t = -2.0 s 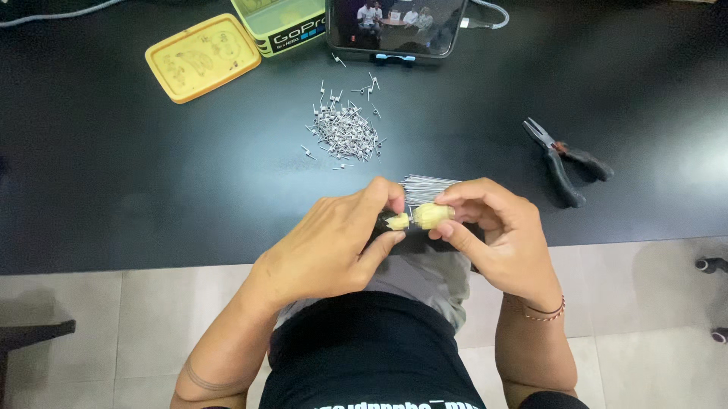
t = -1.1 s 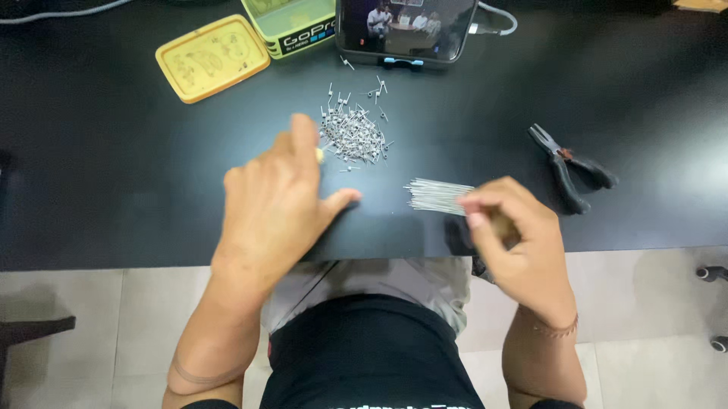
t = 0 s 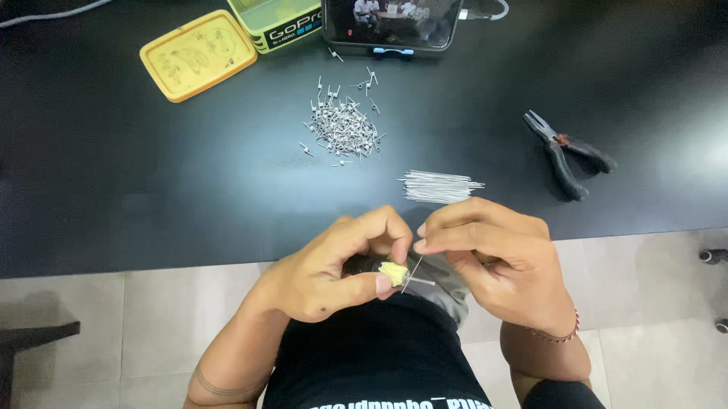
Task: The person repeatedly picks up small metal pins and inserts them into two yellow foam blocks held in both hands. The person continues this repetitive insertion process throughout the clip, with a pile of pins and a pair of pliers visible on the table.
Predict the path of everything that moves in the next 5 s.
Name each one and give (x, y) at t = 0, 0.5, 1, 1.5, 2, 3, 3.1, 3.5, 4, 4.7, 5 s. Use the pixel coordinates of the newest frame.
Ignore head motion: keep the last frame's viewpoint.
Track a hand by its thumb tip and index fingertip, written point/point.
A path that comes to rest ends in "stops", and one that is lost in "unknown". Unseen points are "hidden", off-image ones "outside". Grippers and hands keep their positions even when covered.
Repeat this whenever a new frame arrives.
black-handled rod tool with yellow tape: (391, 273) (391, 259) (378, 219) (389, 221) (405, 227) (403, 221) (394, 216) (393, 217) (392, 219) (345, 166) (310, 146)
wooden-handled winding tool with yellow tape: hidden (486, 256) (446, 208) (422, 214) (437, 221) (432, 213) (425, 209) (427, 210) (426, 212) (492, 191) (491, 206)
thin metal wire pin: (413, 273) (405, 262) (404, 226) (409, 232) hidden hidden (404, 220) (406, 207) (405, 210) hidden hidden
left hand: (397, 280)/(394, 266) (394, 269)/(405, 248) (389, 230)/(390, 215) (397, 231)/(400, 215) (405, 235)/(432, 207) (393, 225)/(429, 197) (391, 219)/(407, 204) (385, 225)/(387, 210) (390, 231)/(384, 212) (370, 186)/(332, 150) (348, 172)/(296, 136)
right hand: (442, 235)/(421, 251) (446, 230)/(420, 245) (452, 224)/(458, 206) (436, 218)/(434, 209) (455, 194)/(463, 234) (448, 184)/(423, 190) (425, 227)/(438, 205) (436, 199)/(433, 215) (431, 213)/(431, 207) (472, 185)/(459, 177) (452, 204)/(452, 206)

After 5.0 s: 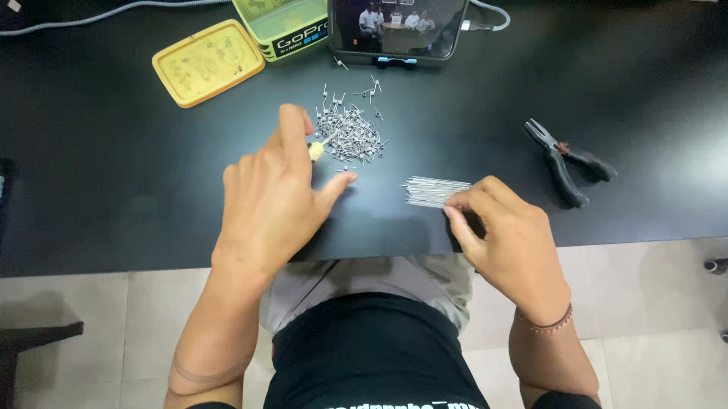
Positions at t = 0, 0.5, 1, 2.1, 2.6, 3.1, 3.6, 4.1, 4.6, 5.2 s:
black-handled rod tool with yellow tape: (315, 151) (375, 263) (391, 277) (388, 230) (400, 233) (398, 227) (398, 223) (396, 222) (384, 221) (368, 221)
wooden-handled winding tool with yellow tape: (491, 211) (490, 238) hidden (434, 222) (428, 228) (428, 223) (429, 220) (429, 218) (488, 215) (500, 220)
thin metal wire pin: hidden (417, 233) (408, 274) (408, 234) (411, 213) (409, 213) (410, 220) (409, 217) hidden hidden
left hand: (352, 178)/(302, 141) (378, 273)/(384, 251) (396, 284)/(393, 270) (397, 243)/(403, 223) (402, 251)/(397, 224) (400, 234)/(392, 221) (388, 232)/(415, 212) (392, 221)/(390, 216) (310, 189)/(333, 145) (380, 233)/(370, 214)
right hand: (454, 209)/(453, 211) (445, 223)/(432, 216) (435, 236)/(415, 258) (436, 240)/(445, 209) (436, 215)/(450, 235) (442, 206)/(451, 232) (443, 193)/(448, 241) (444, 193)/(453, 241) (453, 204)/(443, 200) (468, 201)/(465, 205)

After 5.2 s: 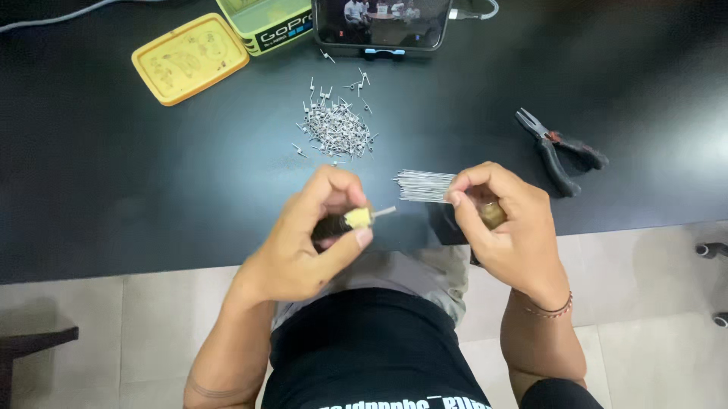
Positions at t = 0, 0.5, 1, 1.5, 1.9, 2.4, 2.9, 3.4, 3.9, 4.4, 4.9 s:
black-handled rod tool with yellow tape: (356, 218) (389, 270) (390, 269) (391, 266) (377, 231) (374, 235) (373, 227) (381, 223) (394, 230) (389, 220) (388, 217)
wooden-handled winding tool with yellow tape: (490, 214) hidden hidden hidden (471, 258) (462, 242) (454, 227) (425, 215) (424, 225) (421, 216) (419, 213)
thin metal wire pin: hidden (404, 272) (404, 272) (405, 268) (397, 232) (395, 237) (405, 230) (397, 224) (406, 201) (403, 210) (401, 211)
left hand: (368, 230)/(358, 211) (393, 277)/(393, 263) (395, 276)/(392, 265) (392, 272)/(394, 261) (383, 241)/(393, 224) (379, 243)/(392, 232) (374, 238)/(388, 225) (390, 238)/(396, 216) (396, 246)/(389, 219) (389, 227)/(383, 213) (383, 223)/(393, 204)
right hand: (459, 195)/(455, 199) (436, 230)/(415, 251) (443, 233)/(416, 254) (445, 231)/(415, 250) (416, 253)/(404, 239) (433, 236)/(406, 238) (444, 238)/(417, 216) (431, 229)/(435, 200) (436, 205)/(459, 234) (431, 205)/(436, 221) (433, 185)/(438, 236)

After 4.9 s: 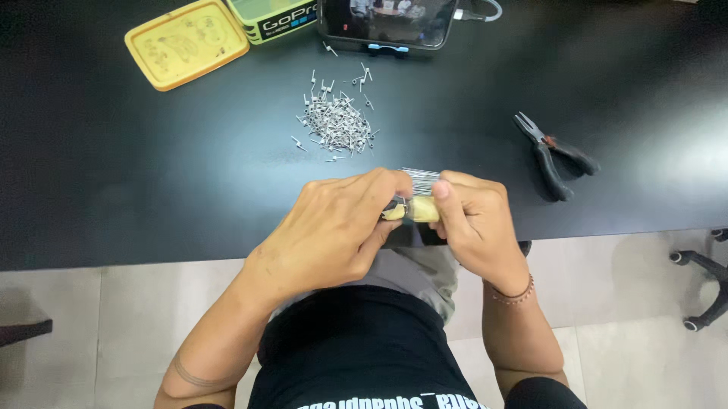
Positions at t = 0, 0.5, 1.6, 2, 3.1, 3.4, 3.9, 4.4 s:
black-handled rod tool with yellow tape: (394, 212) (390, 211) (403, 212) (389, 213) (384, 249) (398, 269) (397, 247) (384, 220)
wooden-handled winding tool with yellow tape: (424, 209) (426, 207) (430, 206) (428, 207) (502, 238) (498, 243) (490, 251) (460, 208)
thin metal wire pin: hidden hidden hidden hidden (428, 224) (414, 271) (410, 252) (409, 224)
left hand: (388, 218)/(399, 200) (401, 226)/(417, 191) (380, 195)/(391, 209) (392, 231)/(383, 205) (389, 263)/(396, 243) (403, 277)/(404, 265) (401, 257)/(412, 238) (393, 231)/(396, 214)
right hand: (440, 182)/(441, 233) (429, 224)/(436, 203) (447, 176)/(447, 235) (431, 212)/(435, 192) (456, 217)/(443, 208) (443, 233)/(426, 250) (450, 231)/(425, 241) (456, 225)/(467, 200)

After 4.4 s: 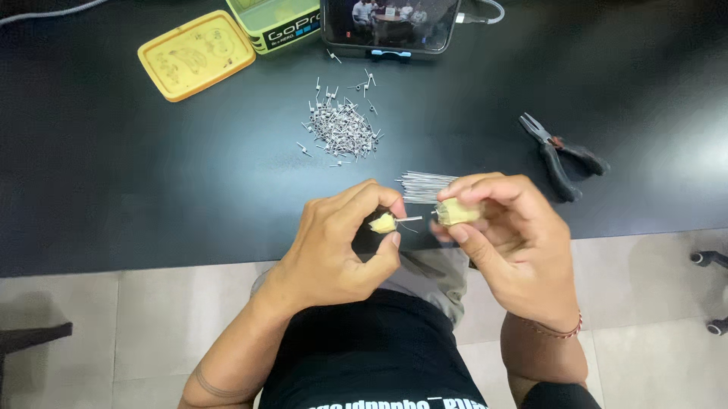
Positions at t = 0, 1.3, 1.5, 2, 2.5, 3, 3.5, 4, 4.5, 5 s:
black-handled rod tool with yellow tape: (382, 224) (393, 221) (403, 223) (398, 219) (390, 214) (378, 218) (365, 223) (396, 272) (397, 271) (392, 245)
wooden-handled winding tool with yellow tape: (457, 211) (429, 216) (430, 218) (425, 213) (423, 211) (459, 217) (498, 224) hidden hidden hidden
thin metal wire pin: (407, 228) (410, 233) (409, 229) (406, 220) (404, 210) hidden hidden hidden hidden hidden
thin metal wire pin: hidden hidden hidden hidden hidden hidden hidden (414, 266) (416, 264) (409, 247)
left hand: (392, 235)/(394, 219) (397, 231)/(391, 213) (394, 230)/(428, 203) (391, 225)/(426, 194) (392, 224)/(386, 208) (283, 182)/(302, 142) (372, 235)/(370, 214) (400, 278)/(399, 266) (401, 278)/(398, 265) (396, 256)/(414, 233)
right hand: (454, 229)/(465, 204) (430, 219)/(436, 212) (445, 190)/(459, 241) (443, 185)/(435, 229) (430, 190)/(439, 231) (444, 205)/(441, 202) (464, 209)/(455, 201) (445, 229)/(424, 246) (446, 232)/(424, 255) (456, 233)/(424, 242)

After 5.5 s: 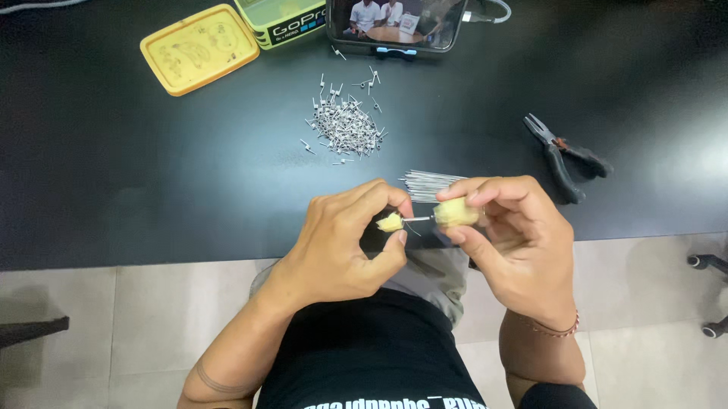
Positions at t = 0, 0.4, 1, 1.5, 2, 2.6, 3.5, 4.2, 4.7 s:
black-handled rod tool with yellow tape: (389, 223) (396, 221) (413, 225) (407, 215) (397, 209) (388, 196) (391, 246) (404, 258) (388, 213)
wooden-handled winding tool with yellow tape: (456, 212) (434, 215) (442, 218) (438, 209) (429, 204) (452, 187) (501, 232) (497, 253) (458, 207)
thin metal wire pin: (411, 228) (417, 233) hidden hidden (408, 213) hidden hidden hidden hidden
thin metal wire pin: hidden hidden hidden hidden hidden hidden (434, 221) (418, 262) (414, 224)
left hand: (397, 234)/(402, 218) (402, 231)/(406, 216) (406, 234)/(439, 198) (401, 220)/(427, 197) (394, 213)/(402, 202) (389, 211)/(382, 190) (394, 258)/(398, 237) (406, 267)/(408, 251) (389, 227)/(404, 211)
right hand: (451, 232)/(472, 207) (441, 228)/(445, 199) (461, 201)/(434, 195) (433, 216)/(443, 194) (433, 219)/(445, 199) (458, 191)/(451, 178) (457, 213)/(443, 211) (449, 229)/(432, 245) (470, 217)/(456, 220)

